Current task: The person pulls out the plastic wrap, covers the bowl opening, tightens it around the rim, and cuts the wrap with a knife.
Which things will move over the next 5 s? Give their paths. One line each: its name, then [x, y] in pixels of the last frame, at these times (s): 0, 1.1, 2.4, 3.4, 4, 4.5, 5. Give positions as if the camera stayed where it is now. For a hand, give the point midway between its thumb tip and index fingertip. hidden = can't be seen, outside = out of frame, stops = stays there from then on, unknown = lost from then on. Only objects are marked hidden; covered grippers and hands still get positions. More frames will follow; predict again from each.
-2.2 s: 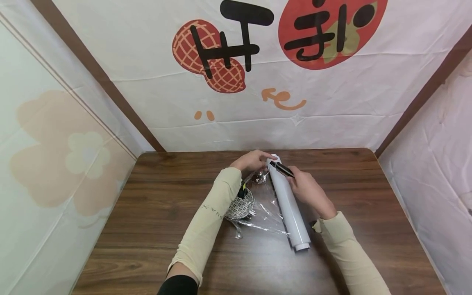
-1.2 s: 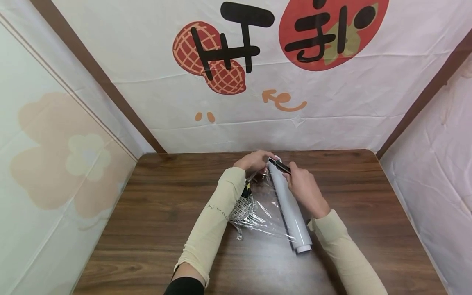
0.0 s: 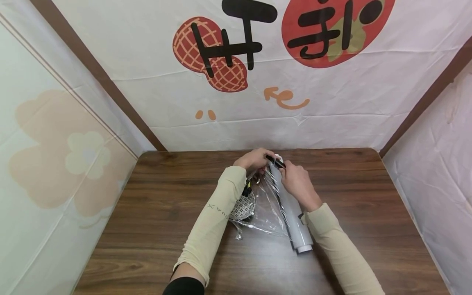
black and white utility knife: [277, 162] [278, 172] [285, 182] [294, 197] [290, 195] [297, 210] [302, 227]
left hand: [262, 161] [262, 160] [264, 164] [267, 168] stops
right hand: [273, 168] [269, 176] [276, 184] [284, 199] [282, 198] [289, 213] [294, 232]

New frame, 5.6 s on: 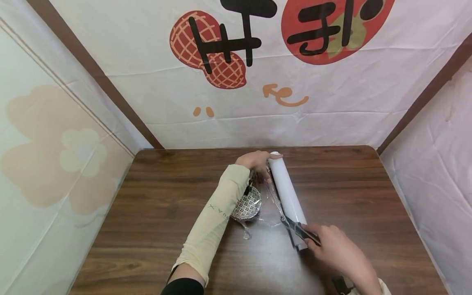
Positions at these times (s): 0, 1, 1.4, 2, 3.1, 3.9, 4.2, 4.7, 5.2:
black and white utility knife: [302, 232] [318, 279] [324, 254] [334, 205] [350, 190] [351, 189] [350, 187] stops
white roll of plastic wrap: [290, 202] [291, 202] [291, 202] [292, 201] [317, 194] stops
small patterned bowl: [246, 203] [246, 203] [246, 203] [246, 203] [246, 203] [245, 206] [246, 209] [253, 211] [258, 211]
clear sheet of plastic wrap: [260, 205] [261, 205] [261, 205] [260, 205] [255, 201] [252, 201] [250, 202] [254, 205] [258, 205]
left hand: [268, 168] [267, 167] [267, 168] [271, 162] [231, 177] [221, 195] [220, 205] [227, 216] [232, 217]
right hand: [293, 236] [312, 281] [319, 263] [330, 212] [343, 192] [344, 188] [342, 185] [340, 184] [343, 187]

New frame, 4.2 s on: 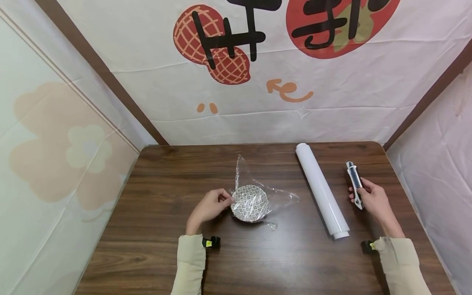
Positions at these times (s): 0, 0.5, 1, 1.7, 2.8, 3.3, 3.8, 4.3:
small patterned bowl: [249, 204] [257, 206] [262, 206] stops
left hand: [223, 201] [231, 211] [236, 212] [236, 213] [232, 194] [242, 202] stops
right hand: [347, 182] [345, 181] [348, 183] [348, 184] [292, 187] [257, 203] stops

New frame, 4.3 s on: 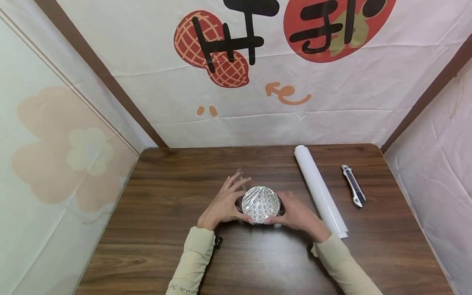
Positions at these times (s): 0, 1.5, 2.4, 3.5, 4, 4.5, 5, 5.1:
left hand: [242, 207] [243, 212] [243, 208] [238, 203] [237, 204] [233, 202] [233, 198] [233, 197]
right hand: [258, 207] [260, 206] [258, 207] [261, 206] [261, 206] [262, 208] [264, 191] [263, 191]

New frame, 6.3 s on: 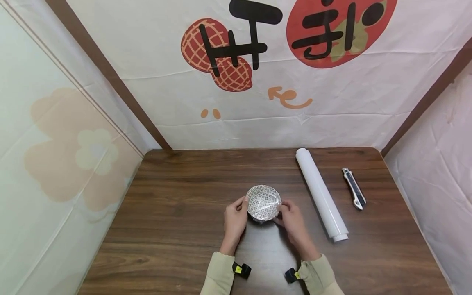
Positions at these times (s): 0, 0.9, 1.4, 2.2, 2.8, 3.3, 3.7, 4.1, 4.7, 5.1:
left hand: [238, 197] [236, 205] [243, 192] [240, 193] [240, 206] [243, 199] [243, 196] [242, 193] stops
right hand: [268, 203] [263, 195] [262, 193] [267, 196] [273, 192] [269, 192] [267, 193] stops

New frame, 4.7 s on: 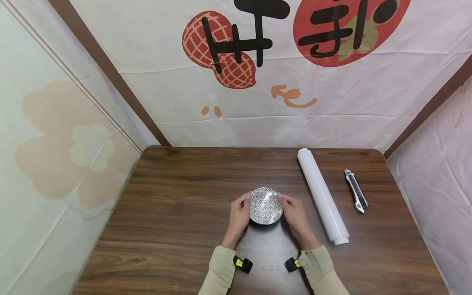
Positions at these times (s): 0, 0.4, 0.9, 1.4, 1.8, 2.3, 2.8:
left hand: [243, 193] [243, 192] [242, 193] [241, 199] [241, 204] stops

